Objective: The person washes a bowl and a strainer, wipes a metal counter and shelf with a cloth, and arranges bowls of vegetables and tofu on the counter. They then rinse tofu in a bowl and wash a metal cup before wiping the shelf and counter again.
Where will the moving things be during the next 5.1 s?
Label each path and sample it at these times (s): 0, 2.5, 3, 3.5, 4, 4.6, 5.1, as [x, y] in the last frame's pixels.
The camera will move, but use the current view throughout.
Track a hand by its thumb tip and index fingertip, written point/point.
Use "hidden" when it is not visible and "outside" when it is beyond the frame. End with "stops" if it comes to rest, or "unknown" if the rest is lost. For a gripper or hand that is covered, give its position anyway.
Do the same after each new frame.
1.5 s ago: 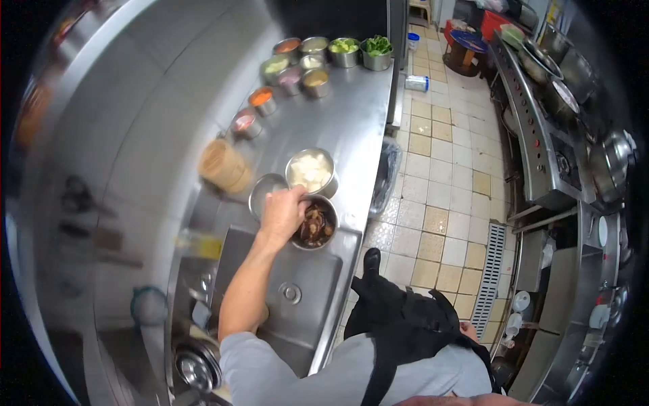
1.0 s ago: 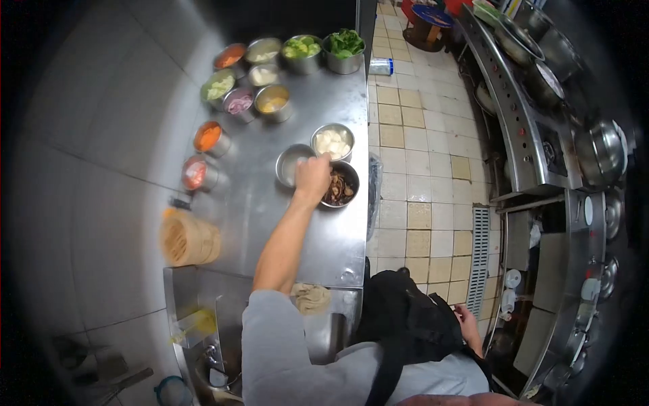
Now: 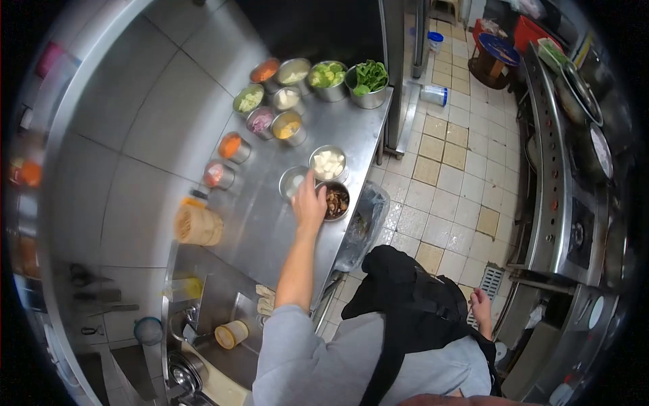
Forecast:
steel cup of tofu cubes: [328, 164] [321, 105] stops
steel cup of brown mushrooms: [334, 201] [332, 134] stops
steel cup of white eggs in water: [294, 185] [295, 158] [297, 148] stops
left hand: [324, 189]/[314, 174] [300, 170]/[295, 166] [304, 172]/[286, 162] [300, 245]/[298, 238] [335, 391]/[323, 387] outside/[355, 404] outside

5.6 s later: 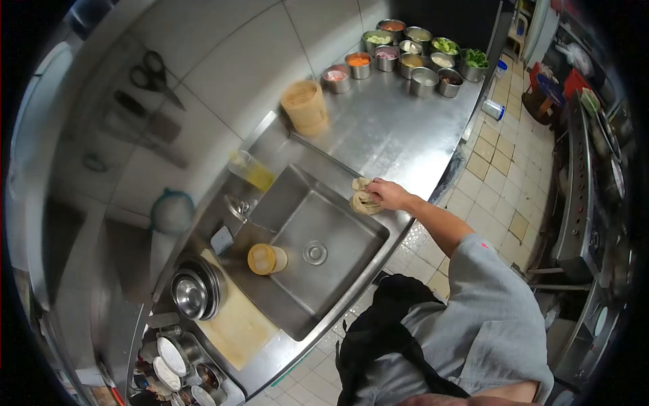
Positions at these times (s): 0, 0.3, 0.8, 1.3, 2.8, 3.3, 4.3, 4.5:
beige wiping cloth: [364, 197] [363, 202] [277, 373] [235, 400] [118, 366] [113, 343] [115, 395] [121, 395]
left hand: [350, 385]/[352, 389] [303, 389]/[300, 389] [279, 400]/[268, 391] outside [102, 361]/[101, 358] [105, 344]/[103, 342] [106, 390]/[105, 391] [114, 393]/[113, 388]
right hand: [373, 198]/[369, 192] [363, 209]/[355, 201] [263, 393]/[254, 395] [235, 404]/[223, 400] [142, 274]/[156, 250] [137, 280]/[148, 263] [152, 262]/[159, 243] [131, 290]/[141, 283]

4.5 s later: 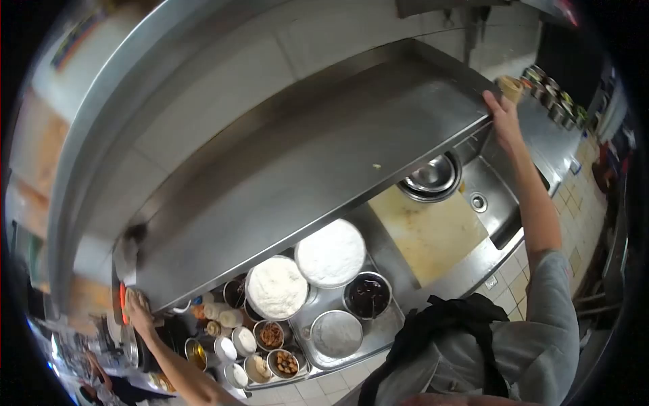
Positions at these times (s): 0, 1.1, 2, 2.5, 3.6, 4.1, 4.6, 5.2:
beige wiping cloth: [139, 302] [317, 104] [394, 59] [482, 161] [523, 202] [535, 151] [540, 142] [540, 142]
left hand: [130, 293]/[132, 286] [341, 96]/[332, 100] [436, 57]/[428, 54] [516, 165]/[526, 146] [565, 166]/[561, 170] [566, 128]/[561, 128] [558, 121]/[556, 120] [569, 115]/[567, 108]
right hand: [487, 93]/[483, 98] [493, 101]/[485, 84] [499, 112]/[484, 100] [508, 132]/[492, 123] [587, 235]/[582, 235] [592, 223]/[589, 223] [588, 170]/[585, 172] [582, 124]/[580, 127]

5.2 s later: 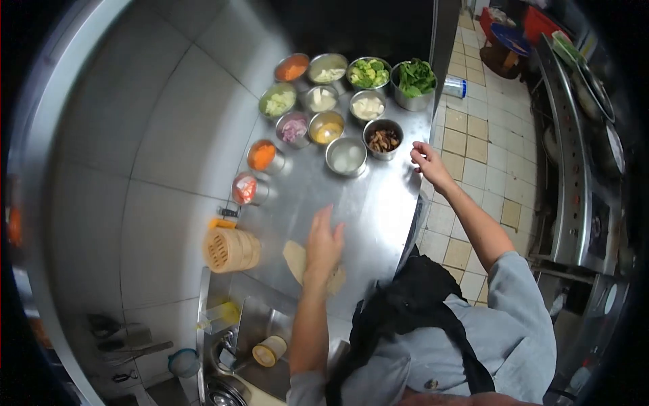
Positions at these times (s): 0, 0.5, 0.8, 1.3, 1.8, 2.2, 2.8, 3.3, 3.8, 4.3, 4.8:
steel cup of tofu cubes: [367, 108] [367, 108] [368, 107] [359, 112] [351, 112] [351, 110] [332, 114] [285, 271] [270, 281] stops
steel cup of large tofu slices: [321, 100] [321, 100] [321, 100] [322, 99] [315, 97] [290, 147] [283, 339] [293, 377] [281, 392] [277, 353] [275, 343]
steel cup of white eggs in water: [346, 157] [347, 167] [349, 173] stops
curved steel faucet: [217, 352] [217, 352] [217, 352] [217, 352] [217, 352] [217, 352] [217, 352] [217, 352] [217, 352] [217, 352] [231, 353]
left hand: [341, 224]/[329, 205] [355, 189]/[346, 177] [330, 157]/[322, 152] [336, 104]/[333, 102] [326, 104]/[325, 106] [301, 163]/[300, 156] [304, 347]/[301, 343] [309, 384]/[306, 383] [295, 400]/[292, 397] [282, 374]/[278, 369] [238, 348]/[242, 343]
right hand: [412, 151]/[412, 146] [393, 105]/[392, 108] [383, 102]/[382, 101] [374, 110]/[369, 99] [365, 107]/[359, 97] [362, 106]/[356, 98] [345, 109]/[331, 97] [294, 268]/[278, 256] [277, 284]/[272, 269] [274, 351]/[279, 340] [268, 349]/[267, 334]

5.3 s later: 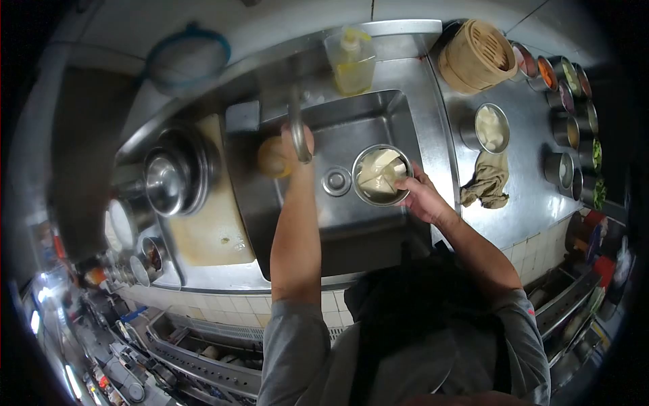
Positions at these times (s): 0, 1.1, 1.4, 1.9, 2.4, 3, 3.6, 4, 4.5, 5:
steel cup of large tofu slices: [382, 176] [337, 169] [336, 153] [341, 155] [394, 142] [403, 143] [338, 167] [341, 177] [438, 205] [536, 162]
left hand: [293, 119]/[289, 125] [320, 151]/[318, 144] [341, 157]/[324, 136] [334, 146]/[330, 146] [354, 152]/[371, 130] [360, 154]/[380, 128] [304, 190]/[291, 175] [342, 213]/[328, 204] [433, 245]/[434, 236] [542, 183]/[541, 173]
right hand: [398, 182]/[398, 159] [353, 138]/[317, 153] [357, 133]/[328, 139] [353, 136]/[332, 140] [376, 157]/[375, 116] [390, 165]/[389, 122] [355, 148]/[329, 153] [360, 149]/[337, 157] [467, 218]/[455, 216] [519, 240]/[512, 236]

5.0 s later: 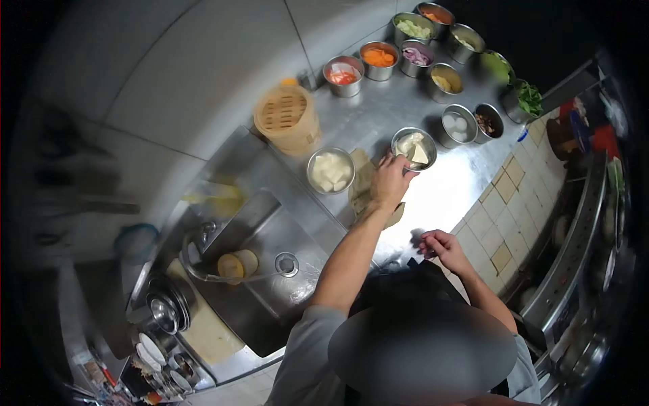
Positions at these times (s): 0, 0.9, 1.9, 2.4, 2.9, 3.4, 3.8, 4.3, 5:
steel cup of tofu cubes: [331, 172] [314, 203] [235, 274] [232, 275] [258, 260] [241, 264] [237, 273] [244, 265] [272, 274]
steel cup of large tofu slices: [414, 150] [407, 119] stops
left hand: [415, 173]/[405, 165] [294, 211]/[292, 209] [236, 278]/[219, 267] [227, 274]/[225, 271] [243, 268]/[244, 261] [221, 279]/[221, 262] [218, 285]/[217, 268] [226, 272]/[226, 265] [234, 281]/[234, 274]
right hand: [429, 238]/[422, 238] [379, 203]/[364, 206] [242, 254]/[231, 264] [238, 255]/[225, 267] [244, 245]/[249, 249] [208, 267]/[224, 237] unknown

